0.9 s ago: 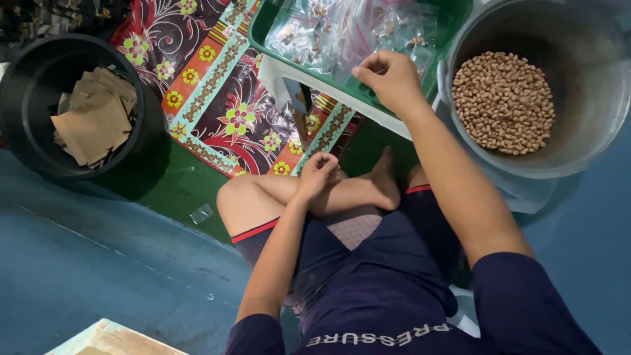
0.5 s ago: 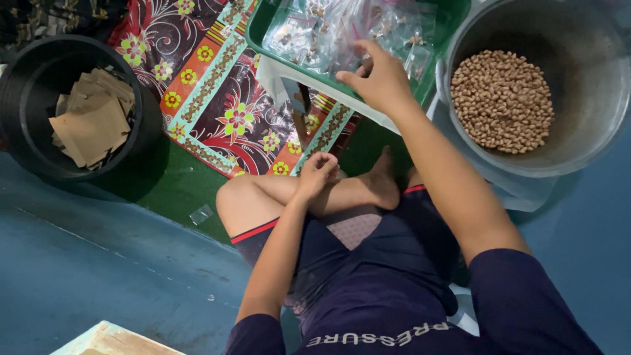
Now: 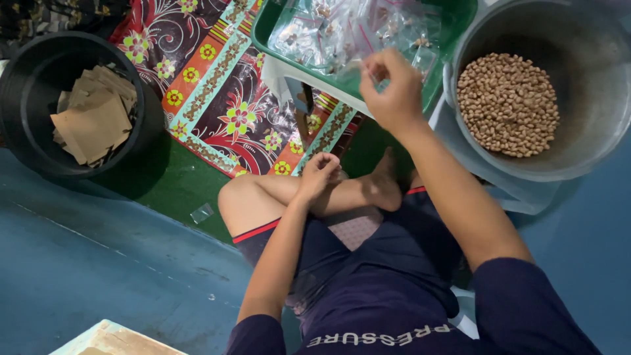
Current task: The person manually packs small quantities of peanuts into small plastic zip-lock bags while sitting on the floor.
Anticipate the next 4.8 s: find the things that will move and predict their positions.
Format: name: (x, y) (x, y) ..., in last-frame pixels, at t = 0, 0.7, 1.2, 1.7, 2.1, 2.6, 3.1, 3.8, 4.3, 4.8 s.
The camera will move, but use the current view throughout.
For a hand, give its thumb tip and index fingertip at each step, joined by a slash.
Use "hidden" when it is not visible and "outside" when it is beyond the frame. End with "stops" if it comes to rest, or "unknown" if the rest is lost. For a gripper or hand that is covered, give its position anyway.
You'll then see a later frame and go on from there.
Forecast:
small clear zip-lock bag: (355, 69) (357, 173) (363, 168) (363, 172) (362, 179) (363, 174) (354, 176) (357, 183) (360, 175) (357, 172)
left hand: (338, 159)/(337, 162) (354, 177)/(354, 169) (358, 182)/(354, 170) (364, 179)/(360, 162) (363, 182)/(364, 177) (362, 184)/(360, 178) (365, 194)/(362, 186) (359, 183)/(359, 186) (351, 179)/(351, 174) (351, 171)/(348, 165)
right hand: (367, 73)/(371, 80) (366, 176)/(368, 167) (377, 171)/(379, 164) (375, 173)/(373, 163) (366, 183)/(362, 168) (357, 184)/(365, 179) (357, 185)/(360, 180) (362, 184)/(363, 180) (364, 182)/(368, 180) (366, 173)/(363, 166)

